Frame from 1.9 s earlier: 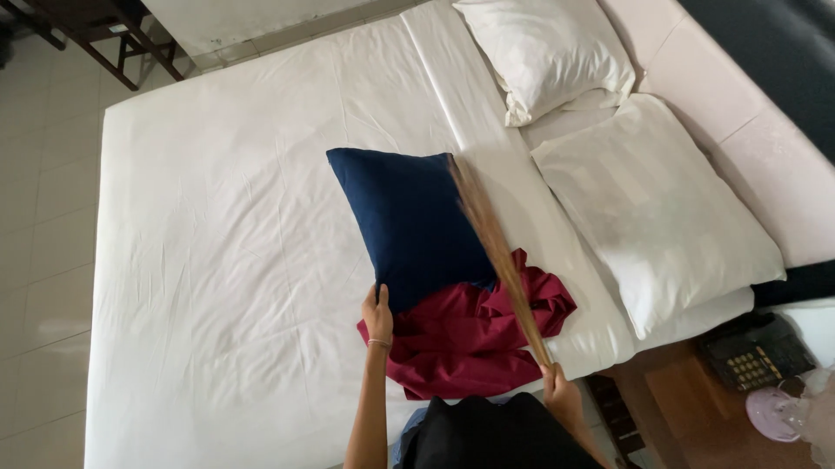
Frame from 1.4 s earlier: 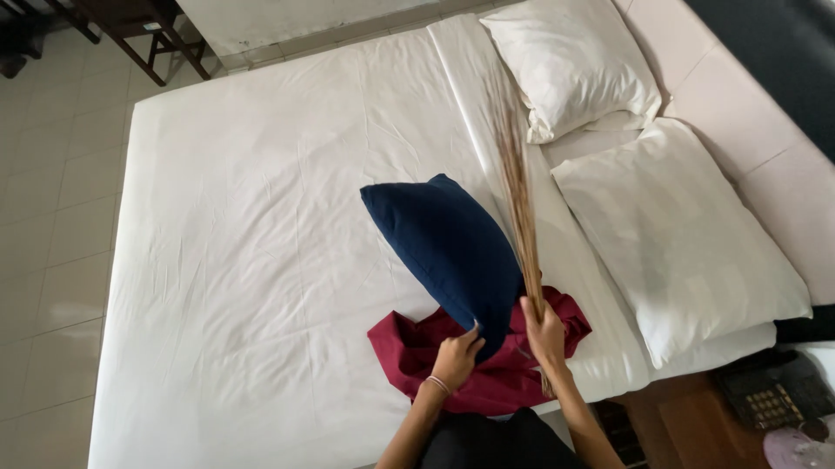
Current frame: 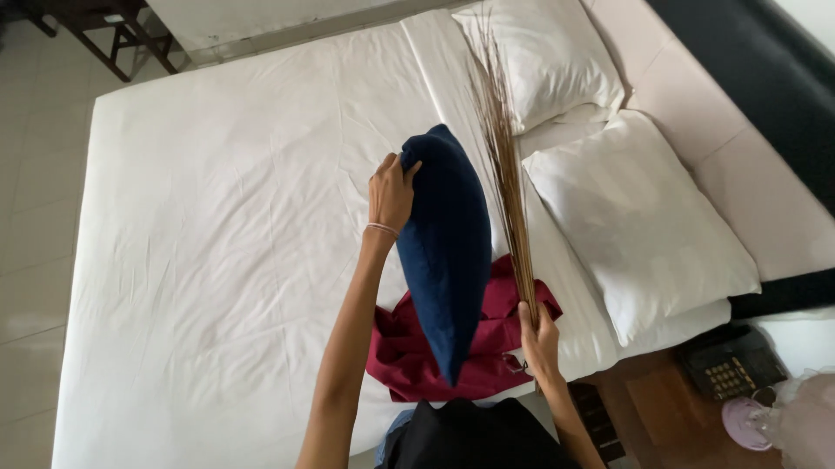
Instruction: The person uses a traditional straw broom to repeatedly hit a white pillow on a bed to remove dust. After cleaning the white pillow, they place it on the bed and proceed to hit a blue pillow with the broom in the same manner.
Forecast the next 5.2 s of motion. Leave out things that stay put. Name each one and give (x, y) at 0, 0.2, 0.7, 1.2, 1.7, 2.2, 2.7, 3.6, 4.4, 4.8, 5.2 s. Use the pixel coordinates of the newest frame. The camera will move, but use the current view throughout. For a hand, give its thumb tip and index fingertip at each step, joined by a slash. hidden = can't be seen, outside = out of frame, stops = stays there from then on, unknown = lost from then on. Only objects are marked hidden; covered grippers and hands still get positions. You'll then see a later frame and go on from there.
navy blue pillow: (446, 248) (447, 236) (446, 244) (450, 232) (453, 223) (457, 219) (461, 228) (458, 238) (416, 247) (409, 250) (404, 243)
straw broom: (515, 228) (532, 240) (532, 263) (504, 253) (528, 250) (537, 254) (549, 245) (489, 210) (509, 239) (522, 250) (501, 265)
left hand: (422, 165)/(409, 173) (439, 194)/(423, 195) (418, 236)/(411, 220) (451, 239)/(408, 221) (434, 224)/(424, 220) (441, 246)/(435, 239) (442, 262)/(437, 255) (438, 291)/(433, 282) (360, 263)/(358, 266) (347, 267)/(345, 272) (338, 261)/(338, 272)
right hand: (520, 305)/(517, 321) (537, 320)/(533, 341) (552, 333)/(555, 344) (527, 334)/(530, 345) (539, 317)/(540, 332) (538, 313)/(541, 322) (560, 323)/(562, 330) (532, 276)/(540, 276) (526, 312)/(535, 318) (535, 308)/(540, 321) (531, 345)/(535, 362)

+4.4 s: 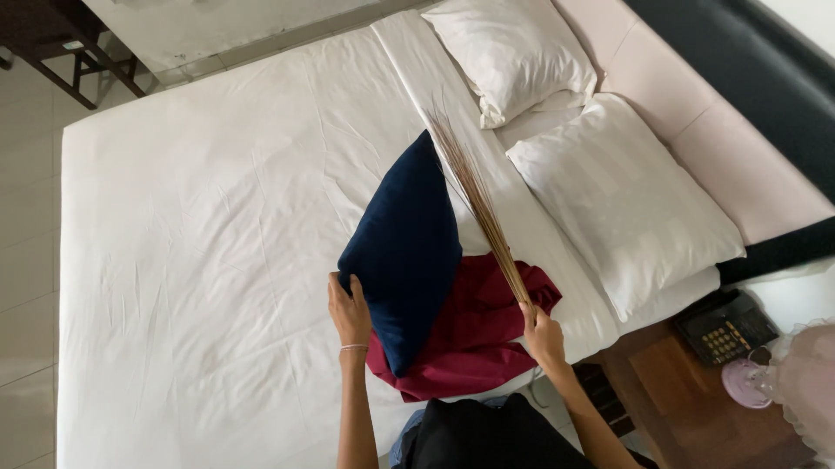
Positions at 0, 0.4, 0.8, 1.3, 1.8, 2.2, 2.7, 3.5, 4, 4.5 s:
navy blue pillow: (404, 254) (397, 258) (392, 251) (386, 249) (388, 249) (397, 251) (408, 255) (400, 249) (391, 221) (384, 245)
straw broom: (494, 237) (509, 247) (490, 263) (470, 276) (509, 295) (506, 287) (550, 263) (529, 264) (524, 250) (483, 249)
left hand: (351, 276)/(349, 279) (337, 281)/(336, 286) (328, 277)/(329, 288) (321, 260)/(323, 270) (323, 267)/(324, 274) (341, 275)/(341, 284) (344, 260)/(342, 274) (389, 223)/(364, 223) (377, 241)/(360, 254) (370, 278)/(355, 285)
right hand: (519, 307)/(529, 312) (528, 303)/(535, 315) (528, 339)/(534, 356) (524, 354)/(532, 364) (536, 357)/(539, 376) (525, 349)/(525, 371) (557, 340)/(553, 359) (552, 347)/(552, 372) (541, 326)/(543, 347) (513, 321)/(512, 331)

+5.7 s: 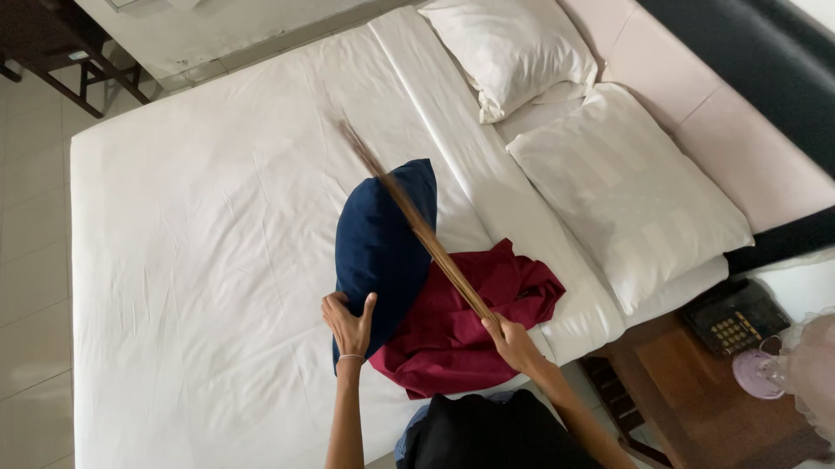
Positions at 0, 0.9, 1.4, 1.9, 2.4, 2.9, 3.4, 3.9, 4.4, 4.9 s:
navy blue pillow: (384, 254) (370, 263) (377, 266) (385, 267) (385, 267) (385, 273) (388, 274) (381, 269) (365, 263) (350, 272)
straw broom: (440, 257) (486, 259) (506, 279) (511, 267) (497, 256) (477, 260) (487, 261) (538, 266) (515, 294) (515, 289)
left hand: (375, 293)/(347, 298) (337, 239)/(329, 237) (340, 253)/(343, 253) (347, 258)/(352, 257) (351, 270)/(356, 267) (360, 277)/(363, 274) (360, 285)/(364, 281) (334, 269)/(337, 261) (299, 262)/(304, 252) (279, 272)/(281, 269)
right hand: (483, 321)/(491, 320) (512, 326)/(517, 351) (515, 306)/(517, 335) (525, 311)/(526, 327) (516, 317)/(515, 328) (503, 315)/(516, 314) (531, 302)/(549, 301) (564, 319)/(572, 346) (541, 344)/(550, 371) (535, 341)/(541, 368)

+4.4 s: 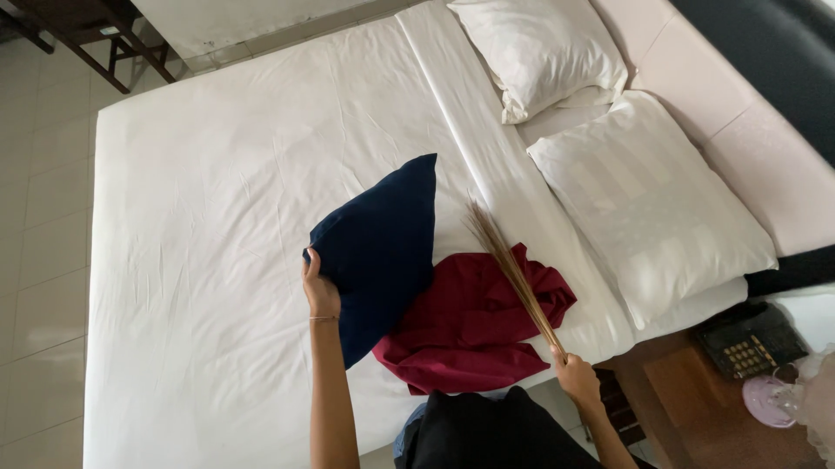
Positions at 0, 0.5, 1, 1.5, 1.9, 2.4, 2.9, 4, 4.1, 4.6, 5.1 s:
navy blue pillow: (377, 254) (362, 262) (393, 254) (407, 218) (409, 221) (424, 220) (463, 225) (455, 225) (454, 223) (442, 217) (456, 217)
straw broom: (527, 296) (527, 291) (522, 275) (531, 273) (478, 275) (524, 263) (562, 230) (464, 247) (483, 244) (479, 279) (467, 277)
left hand: (311, 249)/(318, 239) (291, 257)/(293, 255) (349, 212)/(342, 241) (380, 220)/(368, 237) (394, 264)/(379, 289) (450, 298)/(434, 304) (505, 310)/(487, 305) (492, 316)/(478, 310) (488, 315)/(474, 309) (455, 315)/(467, 327) (471, 316)/(480, 319)
right hand: (550, 348)/(558, 376) (544, 345)/(548, 372) (544, 343)/(542, 368) (546, 339)/(542, 341) (544, 365)/(538, 339) (568, 328)/(563, 305) (605, 303)/(600, 280) (531, 249)/(522, 245) (540, 247)/(525, 238) (541, 278)/(523, 270) (527, 275)/(510, 266)

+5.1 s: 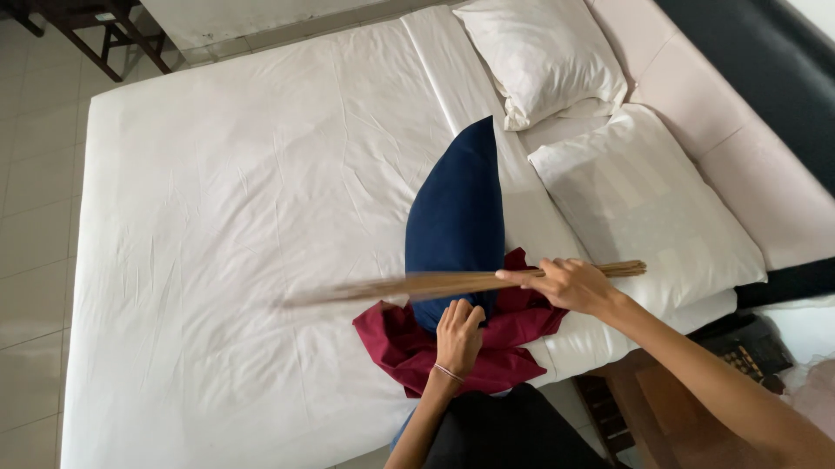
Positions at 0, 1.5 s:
straw broom: (467, 281) (521, 198)
left hand: (469, 320)/(478, 324) (464, 321)/(457, 331)
right hand: (526, 281)/(510, 272) (560, 235)/(556, 228)

